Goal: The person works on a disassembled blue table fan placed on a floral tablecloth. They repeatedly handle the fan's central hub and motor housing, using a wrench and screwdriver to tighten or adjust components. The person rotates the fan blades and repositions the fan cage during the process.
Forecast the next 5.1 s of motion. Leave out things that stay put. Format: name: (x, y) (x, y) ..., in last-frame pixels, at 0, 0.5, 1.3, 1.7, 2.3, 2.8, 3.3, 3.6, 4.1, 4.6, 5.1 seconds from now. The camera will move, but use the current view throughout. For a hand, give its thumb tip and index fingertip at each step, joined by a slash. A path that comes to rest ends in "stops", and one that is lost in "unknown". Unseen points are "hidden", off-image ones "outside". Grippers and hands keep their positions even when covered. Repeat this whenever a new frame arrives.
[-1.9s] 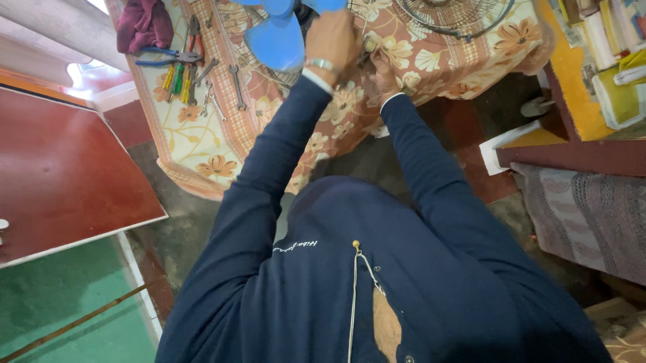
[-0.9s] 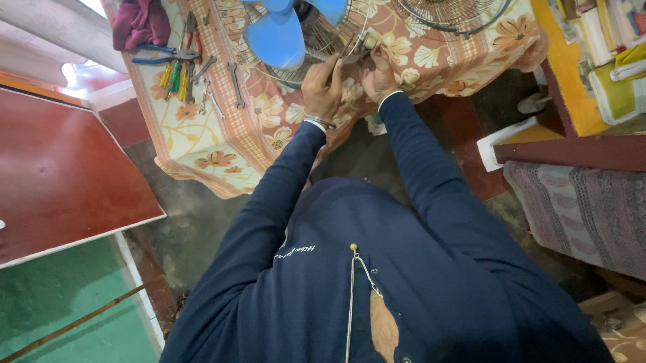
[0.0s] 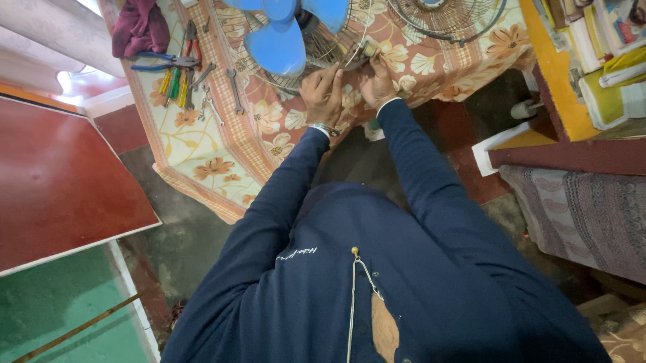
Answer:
dark metal wrench: (346, 57) (349, 57) hidden hidden (342, 55) (348, 50) (351, 42) (348, 38) (344, 31) (353, 49) (353, 54)
left hand: (340, 75)/(338, 65) (343, 75)/(340, 64) (361, 30)/(357, 32) outside (333, 82)/(335, 58) (336, 81)/(337, 57) (345, 65)/(343, 51) (356, 6)/(354, 1) (337, 46)/(337, 34) (344, 72)/(345, 57) (346, 80)/(345, 60)

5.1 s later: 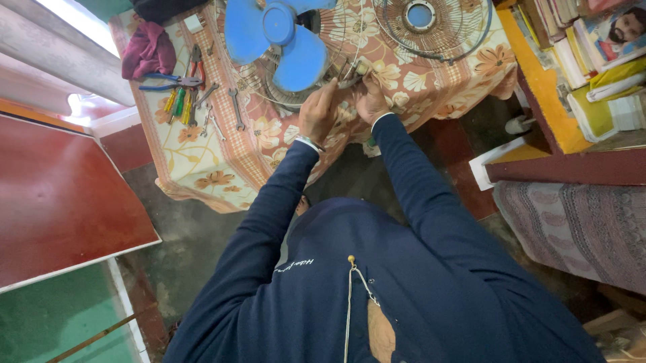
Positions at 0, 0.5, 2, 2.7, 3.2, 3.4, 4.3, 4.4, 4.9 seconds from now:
table fan with blue blades: (278, 24) (278, 23) (289, 16) (294, 13) (288, 16) (284, 12) (270, 31) (267, 37) (260, 54)
dark metal wrench: (341, 73) (342, 75) (365, 46) (375, 43) (371, 47) (367, 42) hidden hidden hidden
left hand: (335, 97)/(334, 79) (334, 94)/(333, 81) (367, 58)/(362, 54) (376, 63)/(369, 63) (369, 60)/(365, 55) (367, 55)/(363, 54) (364, 19)/(353, 29) (356, 25)/(347, 32) (335, 41)/(329, 51)
right hand: (365, 73)/(356, 66) (365, 73)/(355, 68) (391, 37)/(378, 35) (383, 42)/(394, 34) (379, 44)/(387, 38) (377, 44)/(385, 37) (379, 50)/(361, 46) (371, 54)/(353, 50) (370, 68)/(338, 68)

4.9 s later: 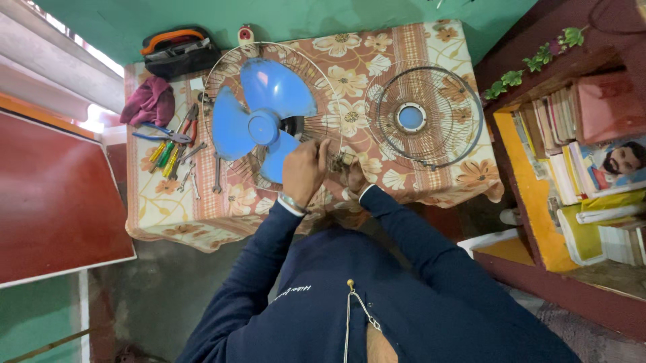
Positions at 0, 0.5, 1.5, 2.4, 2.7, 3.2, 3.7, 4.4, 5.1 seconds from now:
table fan with blue blades: (262, 127) (262, 126) (256, 128) (251, 127) (250, 128) (249, 129) (250, 129) (253, 126) (252, 124)
left hand: (328, 141)/(322, 147) (325, 172)/(322, 161) (325, 170)/(323, 159) (327, 132)/(322, 138) (320, 133)/(318, 132) (317, 170)/(315, 160) (318, 172)/(316, 162) (319, 109)/(312, 113) (321, 167)/(319, 160)
right hand: (358, 158)/(331, 151) (362, 140)/(335, 140) (358, 142)/(330, 143) (343, 143)/(329, 139) (352, 144)/(327, 143) (352, 147)/(328, 148) (352, 146)/(329, 147) (354, 139)/(329, 138) (354, 139)/(330, 142)

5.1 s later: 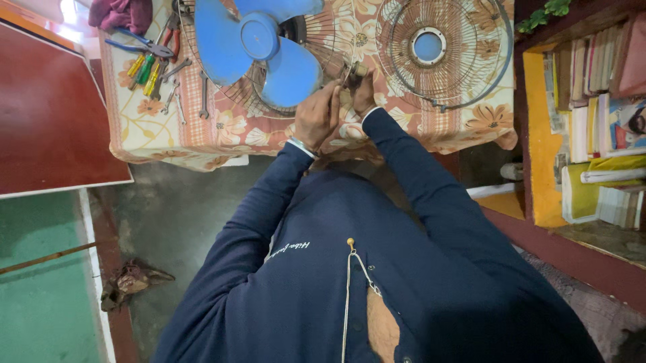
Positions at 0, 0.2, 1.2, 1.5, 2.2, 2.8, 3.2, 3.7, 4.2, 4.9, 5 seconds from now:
table fan with blue blades: (258, 36) (260, 37) (258, 32) (259, 28) (265, 29) (272, 21) stops
dark metal wrench: (343, 77) (344, 78) (335, 65) (332, 61) (343, 80) (340, 75) (345, 69) (347, 66) (347, 65) (350, 56) (353, 51)
left hand: (338, 90)/(337, 81) (339, 93)/(338, 83) (345, 14)/(338, 18) (318, 74)/(322, 61) (337, 98)/(334, 110) (339, 82)/(330, 91) (343, 82)/(335, 87) (345, 83)/(339, 85) (346, 82)/(339, 85) (350, 76)/(344, 74) (355, 67)/(348, 67)
right hand: (376, 65)/(347, 67) (375, 66)/(344, 65) (375, 59)/(347, 55) (375, 61)/(353, 55) (363, 60)/(368, 52) (370, 56)/(378, 46) stops

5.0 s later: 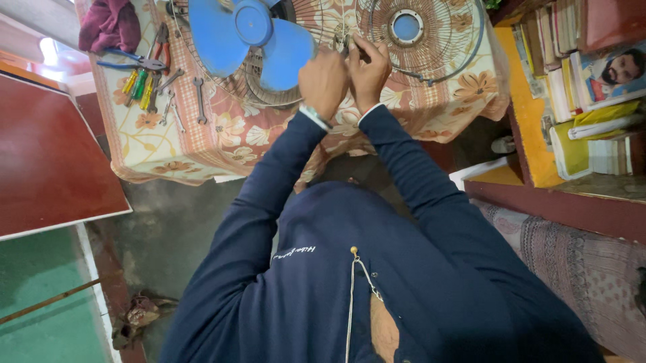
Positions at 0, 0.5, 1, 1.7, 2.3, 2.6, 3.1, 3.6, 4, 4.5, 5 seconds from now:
dark metal wrench: (335, 45) (330, 43) (324, 41) (323, 30) (303, 5) (314, 33) (363, 74) (366, 74) (371, 69) stops
left hand: (340, 61)/(333, 61) (326, 16)/(320, 20) (313, 34)/(312, 37) (317, 18)/(309, 14) (304, 1)/(280, 20) (302, 51)/(303, 66) (349, 89)/(352, 77) (330, 67)/(322, 52) (289, 98)/(264, 92) (284, 77)/(287, 70) (317, 59)/(304, 42)
right hand: (353, 46)/(355, 36) (353, 46)/(356, 35) (352, 47)/(354, 37) (353, 48)/(355, 38) (355, 48)/(358, 37) (356, 49)/(358, 39) (383, 63)/(360, 57) (354, 57)/(352, 49) (351, 56)/(353, 50) (353, 51)/(356, 49) (351, 51)/(354, 51)

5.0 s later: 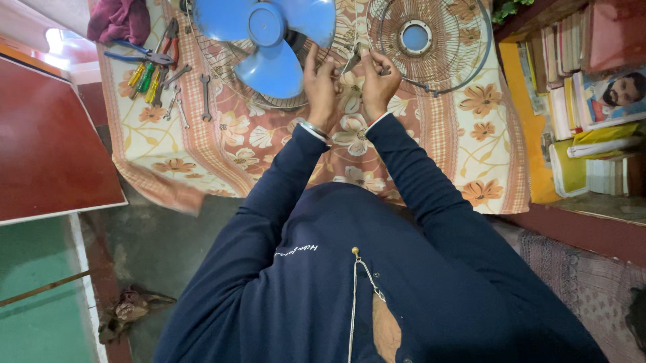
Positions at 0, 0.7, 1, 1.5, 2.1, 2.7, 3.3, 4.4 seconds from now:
left hand: (331, 60)/(318, 42) (344, 44)/(348, 50) (338, 50)/(343, 46) (343, 46)/(347, 48) (343, 44)/(348, 52) (341, 47)/(345, 38) (342, 41)/(347, 55) (342, 47)/(342, 42)

